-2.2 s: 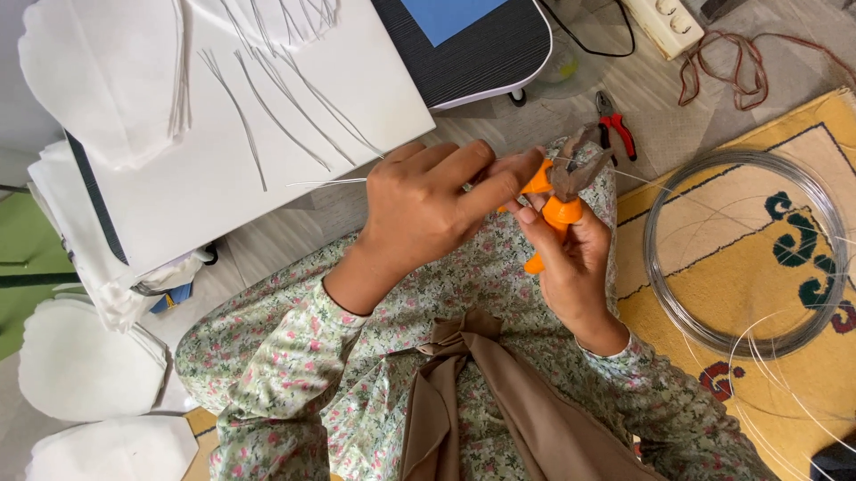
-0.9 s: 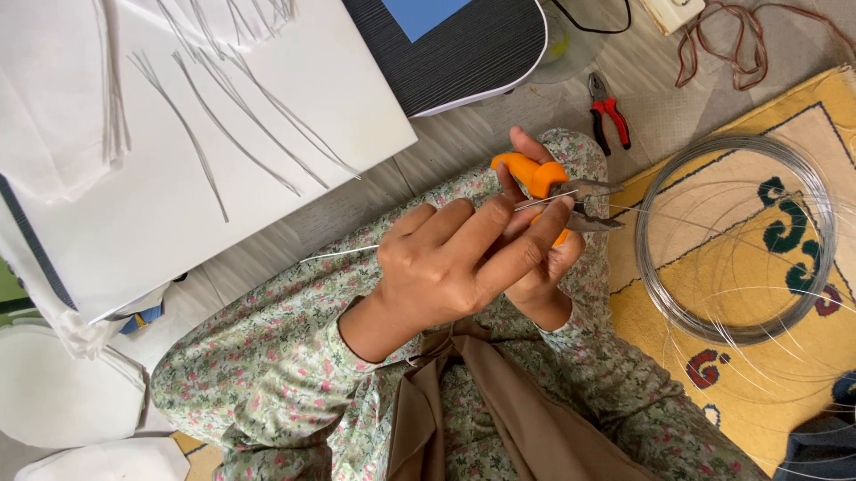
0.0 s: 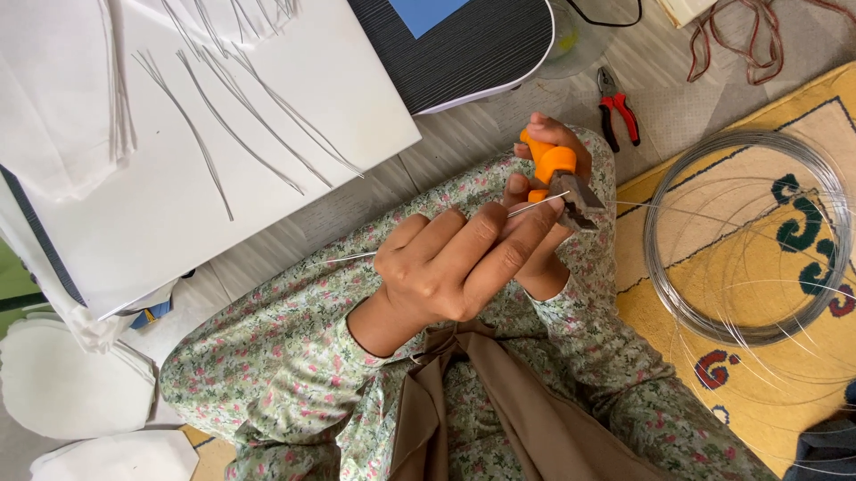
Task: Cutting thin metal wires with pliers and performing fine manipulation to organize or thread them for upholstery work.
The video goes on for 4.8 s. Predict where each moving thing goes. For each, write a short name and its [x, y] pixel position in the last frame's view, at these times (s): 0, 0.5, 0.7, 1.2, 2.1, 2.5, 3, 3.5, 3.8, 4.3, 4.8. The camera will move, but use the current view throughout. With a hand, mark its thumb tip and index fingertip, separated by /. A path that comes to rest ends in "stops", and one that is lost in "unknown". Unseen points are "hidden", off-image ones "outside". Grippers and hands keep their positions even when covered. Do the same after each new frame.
orange-handled pliers: [558, 174] [545, 168] [534, 167] [525, 160] [509, 168] [535, 206] [537, 220] [542, 97] outside [450, 60] [450, 60]
thin metal wire piece: [448, 232] [430, 227] [419, 221] [424, 210] [413, 204] [424, 210] [440, 218] [433, 252] [402, 256] [403, 222] [416, 206]
left hand: [547, 225]/[550, 205] [527, 204]/[529, 179] [496, 190]/[518, 166] [483, 160]/[501, 142] [471, 162]/[490, 147] [499, 179]/[518, 162] [509, 206]/[527, 184] [484, 224]/[513, 212] [468, 228]/[488, 210] [471, 198]/[481, 171] [477, 201]/[495, 186]
right hand: [527, 157]/[540, 136] [524, 164]/[513, 157] [501, 148]/[511, 156] [484, 139]/[506, 148] [475, 148]/[493, 123] [509, 215]/[506, 206] [511, 217]/[517, 190] [518, 104]/[561, 48] outside [461, 226]/[448, 198] [526, 194]/[524, 192]

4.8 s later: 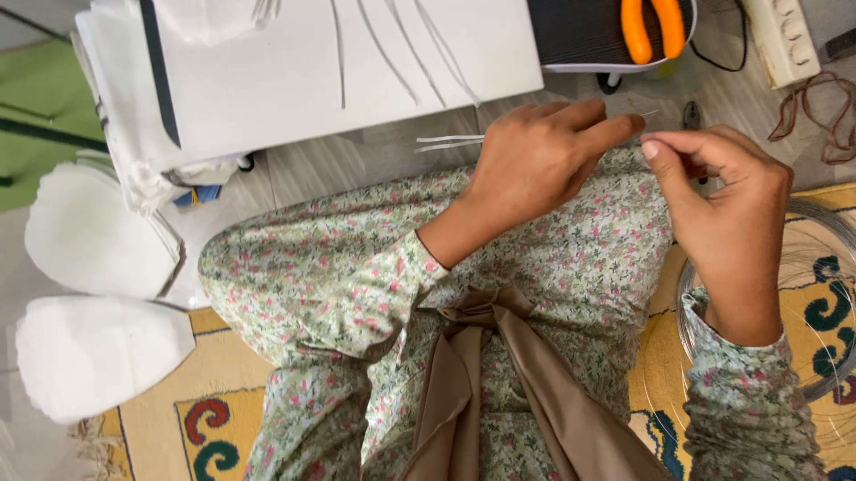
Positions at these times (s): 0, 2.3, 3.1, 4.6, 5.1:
thin metal wire piece: [535, 131] [432, 56] [450, 20] stops
thin metal wire piece: [588, 135] [687, 177] [688, 168] [666, 171] [686, 166]
left hand: [602, 136]/[630, 121] outside [467, 25]/outside [400, 95]/[366, 45] [429, 90]/[406, 32]
right hand: [651, 141]/[648, 139] [817, 156]/[811, 126] [799, 130]/[789, 125] [772, 134]/[761, 128] [776, 135]/[764, 134]

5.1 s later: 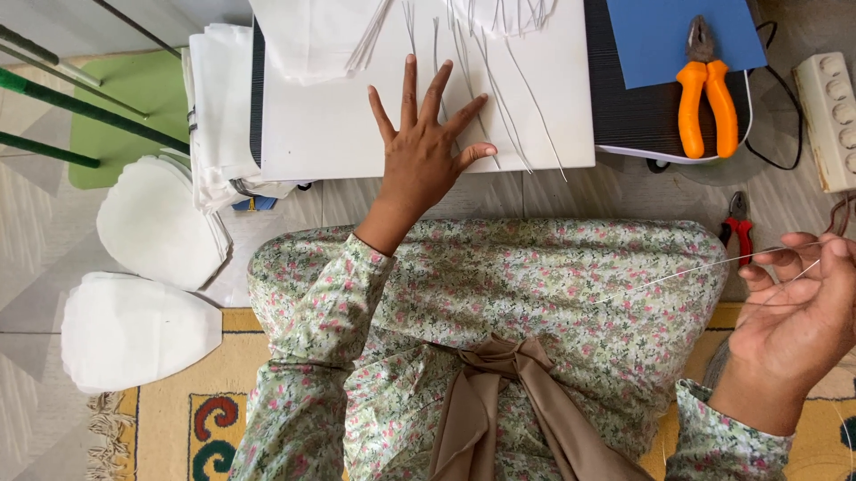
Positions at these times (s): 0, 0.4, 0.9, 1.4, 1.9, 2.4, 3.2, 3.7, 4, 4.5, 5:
thin metal wire piece: [736, 259] [706, 260] [716, 262] [722, 263] [711, 264] [704, 263] [707, 264] [731, 266] [745, 269] [747, 274] [737, 290]
left hand: [497, 151]/[484, 97] [500, 141]/[486, 81] [516, 140]/[503, 98] [516, 136]/[497, 83] [560, 168]/[551, 94] [546, 182]/[545, 107] [533, 170]/[537, 101] [472, 151]/[445, 81] [482, 161]/[458, 92] [472, 163]/[442, 111] [464, 168]/[424, 107]
right hand: [832, 247]/[819, 243] [821, 244]/[807, 240] [831, 250]/[817, 244] [831, 251]/[825, 246] [820, 253]/[814, 248] [818, 248]/[819, 246] [814, 251]/[817, 249] [831, 258]/[825, 253] [824, 263]/[824, 258] [811, 268]/[817, 269] [816, 279]/[816, 279]

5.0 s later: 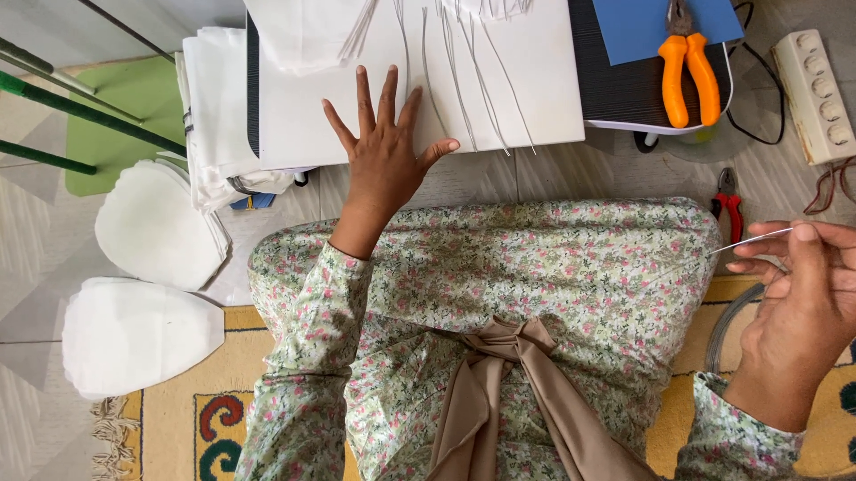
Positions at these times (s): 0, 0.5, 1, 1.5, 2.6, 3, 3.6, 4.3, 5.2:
thin metal wire piece: [729, 247] [737, 256] [708, 264] [733, 249] [741, 187] [703, 196] [716, 233] [778, 300] [803, 230]
thin metal wire piece: hidden hidden hidden hidden hidden hidden hidden [779, 246] [683, 266]
left hand: [459, 144]/[418, 88] [459, 156]/[414, 91] [475, 154]/[442, 97] [504, 150]/[483, 81] [557, 164]/[538, 92] [684, 186]/[683, 161] [693, 183]/[718, 196] [784, 247]/[788, 243] [772, 219]/[773, 217]
right hand: [803, 229]/[803, 229] [811, 238]/[806, 236] [798, 238]/[798, 233] [799, 232]/[799, 230] [819, 153]/[820, 158] [748, 175]/[749, 171] [709, 245]/[711, 240] [786, 260]/[805, 253] [795, 226]/[807, 219]

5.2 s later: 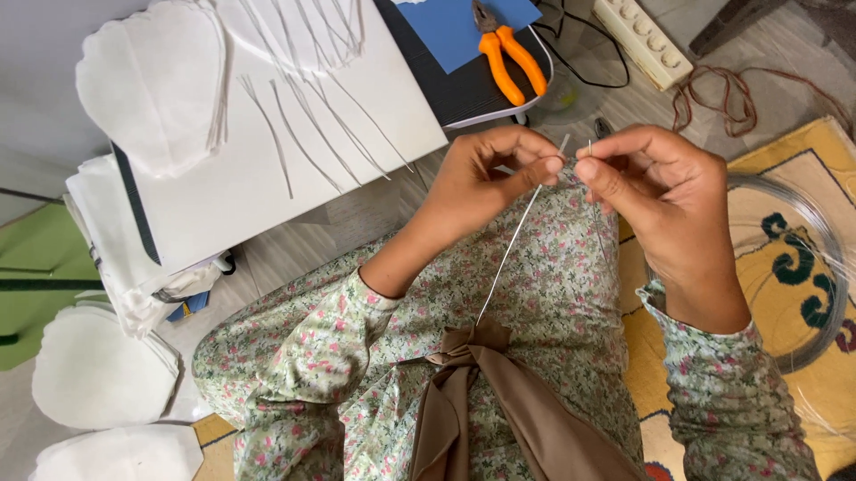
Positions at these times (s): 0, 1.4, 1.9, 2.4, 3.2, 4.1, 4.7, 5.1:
thin metal wire piece: [373, 122] [373, 122] [373, 122] [373, 122] [352, 105] [415, 112] [451, 164] [464, 169]
thin metal wire piece: [590, 167] [481, 241] [402, 127] [373, 113] [386, 113] [433, 120] [454, 163] [467, 169]
thin metal wire piece: [518, 230] [441, 244] [420, 247] [420, 262] [422, 271] [352, 220] [407, 151] [421, 158]
left hand: [559, 168]/[562, 165] [455, 230]/[464, 234] [429, 263]/[410, 241] [427, 267]/[432, 281] [428, 270]/[438, 286] [364, 229]/[393, 216] [438, 136]/[441, 120] [454, 141]/[458, 130]
right hand: [582, 166]/[590, 157] [476, 253]/[480, 254] [388, 113]/[390, 108] [346, 103]/[354, 102] [352, 102]/[363, 103] [415, 111]/[400, 101] [462, 169]/[447, 162] [470, 164]/[453, 166]

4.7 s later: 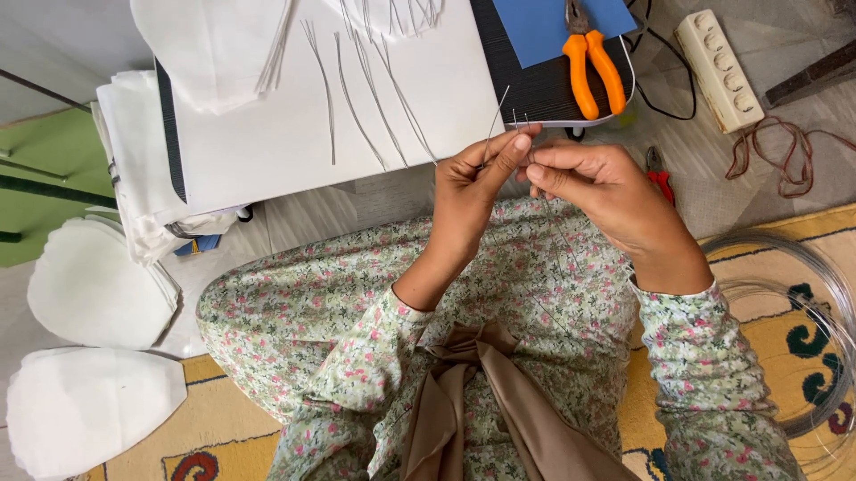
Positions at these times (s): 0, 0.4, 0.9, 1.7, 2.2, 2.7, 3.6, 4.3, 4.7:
thin metal wire piece: [527, 167] [535, 175] [532, 171] [553, 171] [543, 167] [536, 170] [545, 162] [536, 157] [530, 163]
thin metal wire piece: [530, 167] [538, 175] [535, 171] [555, 171] [545, 167] [537, 170] [547, 163] [538, 157] [532, 163]
thin metal wire piece: [487, 144] [497, 154] [492, 144] [503, 140] [487, 135] [482, 138] [498, 133] [476, 120] [461, 116]
left hand: [527, 137]/[532, 119] [539, 145]/[544, 133] [543, 131]/[546, 123] [551, 135]/[552, 126] [522, 128]/[529, 133] [518, 135]/[520, 143] [545, 127]/[541, 123] [513, 110]/[512, 123] [502, 109]/[498, 120]
right hand: [534, 175]/[517, 163] [539, 169]/[519, 167] [529, 162]/[525, 162] [555, 158]/[543, 170] [543, 166]/[529, 171] [538, 171]/[522, 174] [547, 165]/[533, 171] [541, 162]/[527, 171] [543, 173]/[524, 179]

